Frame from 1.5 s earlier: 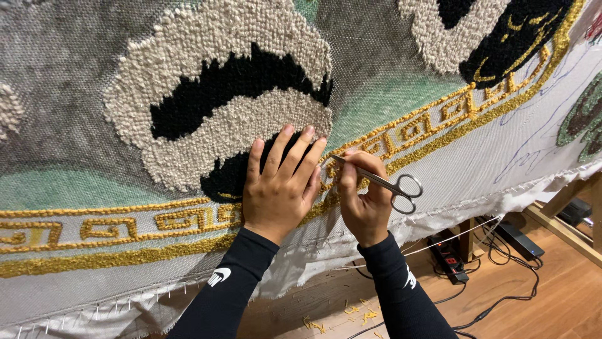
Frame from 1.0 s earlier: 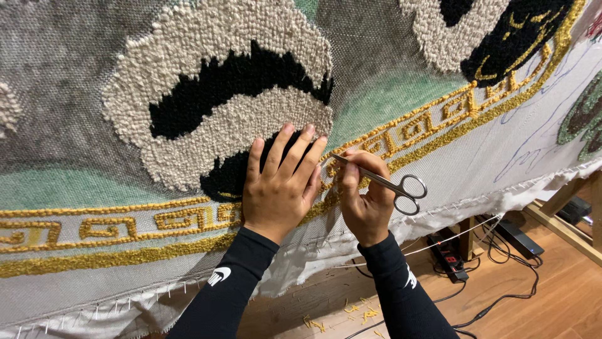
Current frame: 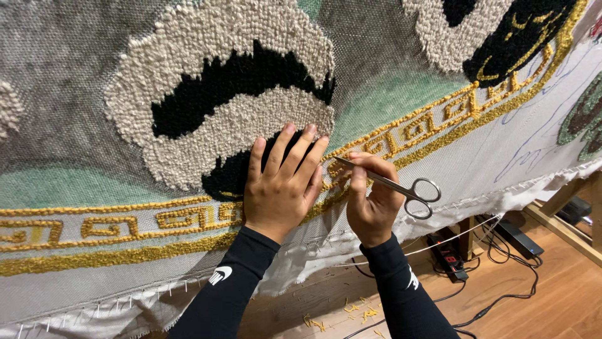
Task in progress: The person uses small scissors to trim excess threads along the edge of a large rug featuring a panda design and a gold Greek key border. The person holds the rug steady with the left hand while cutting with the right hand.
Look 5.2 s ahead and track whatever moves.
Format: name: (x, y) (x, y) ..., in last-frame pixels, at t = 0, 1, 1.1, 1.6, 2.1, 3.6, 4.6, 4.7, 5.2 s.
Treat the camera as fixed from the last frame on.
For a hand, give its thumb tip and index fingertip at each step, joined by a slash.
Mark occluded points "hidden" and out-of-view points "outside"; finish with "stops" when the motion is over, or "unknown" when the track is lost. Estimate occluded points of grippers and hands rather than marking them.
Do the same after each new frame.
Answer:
small silver scissors: (388, 184) (377, 179) (383, 182) (385, 181) (380, 180) (376, 181) stops
right hand: (357, 167)/(360, 159) (347, 169)/(348, 160) (352, 170)/(354, 160) (355, 169)/(356, 160) (351, 169)/(352, 158) (347, 170)/(349, 161) stops

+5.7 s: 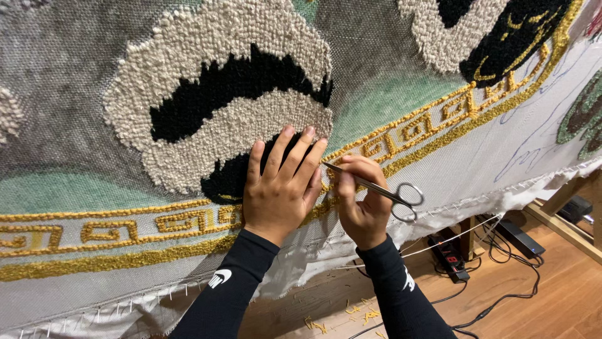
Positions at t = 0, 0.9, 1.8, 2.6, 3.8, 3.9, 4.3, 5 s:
small silver scissors: (375, 187) (386, 183) (391, 186) (387, 185) (387, 182) stops
left hand: (319, 169)/(323, 140) (319, 173)/(333, 146) stops
right hand: (345, 175)/(347, 167) (355, 170)/(357, 160) (361, 171)/(364, 164) (356, 170)/(357, 162) (358, 168)/(360, 160) (353, 167)/(354, 158) stops

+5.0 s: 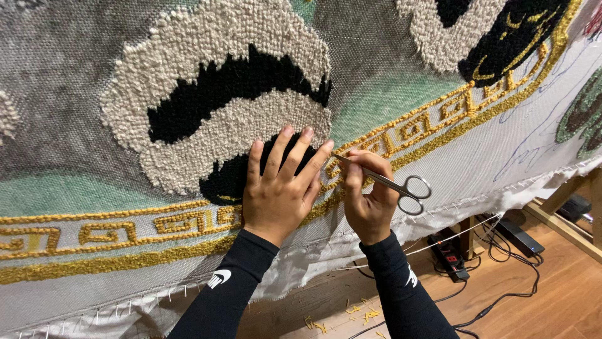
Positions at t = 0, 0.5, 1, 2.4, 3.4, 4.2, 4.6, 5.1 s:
small silver scissors: (383, 180) (400, 190) (398, 188) (385, 178) (383, 178) (390, 180) stops
left hand: (320, 174)/(331, 145) (318, 173)/(322, 142) (323, 182)/(327, 147) (318, 184)/(331, 150) (317, 181)/(335, 148) (315, 184)/(335, 148) stops
right hand: (354, 166)/(354, 158) (373, 175)/(374, 166) (369, 173)/(372, 165) (355, 164)/(358, 157) (354, 165)/(358, 156) (360, 167)/(363, 158) stops

